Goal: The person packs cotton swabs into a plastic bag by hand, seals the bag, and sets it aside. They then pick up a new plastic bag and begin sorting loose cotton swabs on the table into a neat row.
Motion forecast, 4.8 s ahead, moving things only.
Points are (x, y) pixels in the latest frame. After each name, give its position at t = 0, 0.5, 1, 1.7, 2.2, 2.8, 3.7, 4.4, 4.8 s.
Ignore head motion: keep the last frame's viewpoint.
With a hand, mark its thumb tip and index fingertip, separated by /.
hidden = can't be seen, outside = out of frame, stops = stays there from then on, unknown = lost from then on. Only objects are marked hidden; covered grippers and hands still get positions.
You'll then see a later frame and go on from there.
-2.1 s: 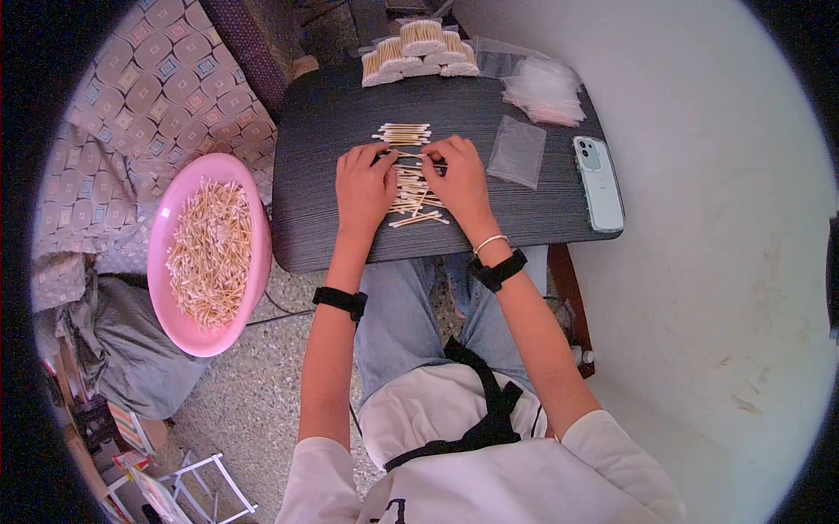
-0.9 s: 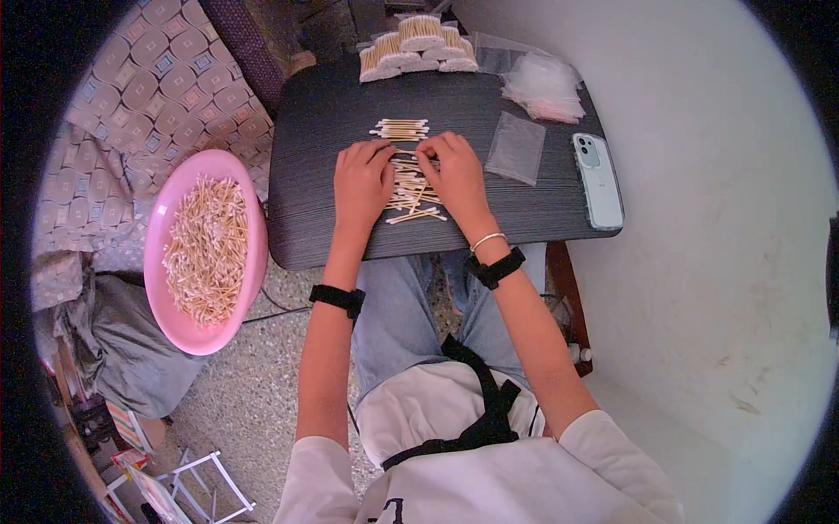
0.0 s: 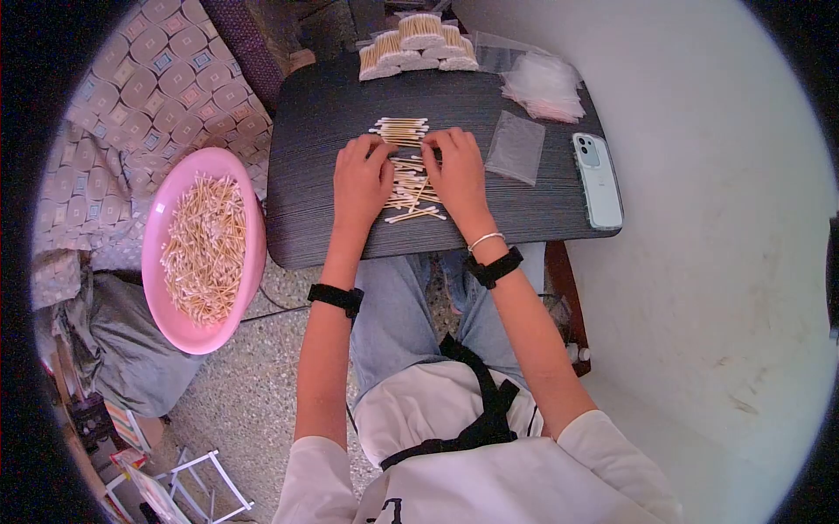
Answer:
wooden cotton swab: hidden hidden hidden (407, 158) (405, 156) (422, 145) (410, 148) stops
left hand: (385, 162)/(389, 151) (380, 157)/(382, 144) (385, 162)/(390, 151) (393, 162)/(394, 155) (391, 159)/(391, 154) (411, 172)/(414, 156) (388, 151)/(385, 148) (387, 149)/(386, 143) (401, 159)/(396, 156)
right hand: (424, 148)/(429, 144) (420, 152)/(421, 145) (430, 153)/(424, 143) (423, 152)/(418, 145) (420, 157)/(416, 151) (454, 154)/(447, 144) (421, 162)/(424, 156) (435, 150)/(437, 142) (429, 145)/(433, 136)

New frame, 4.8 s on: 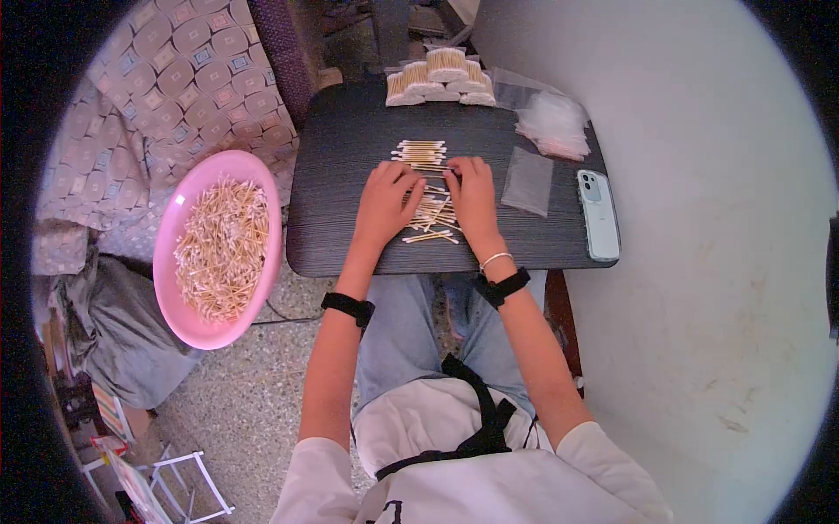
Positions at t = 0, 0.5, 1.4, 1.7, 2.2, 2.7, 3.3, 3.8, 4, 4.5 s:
wooden cotton swab: hidden hidden (423, 192) (424, 188) (427, 179) (426, 178) (435, 173) (430, 174) (431, 174) hidden
right hand: (448, 174)/(452, 166) (450, 171)/(449, 167) (425, 198)/(431, 189) (431, 192)/(433, 188) (449, 194)/(440, 187) (443, 200)/(443, 193) (456, 176)/(455, 171) (455, 178)/(452, 168) (453, 177)/(452, 167) (438, 188)/(442, 183)

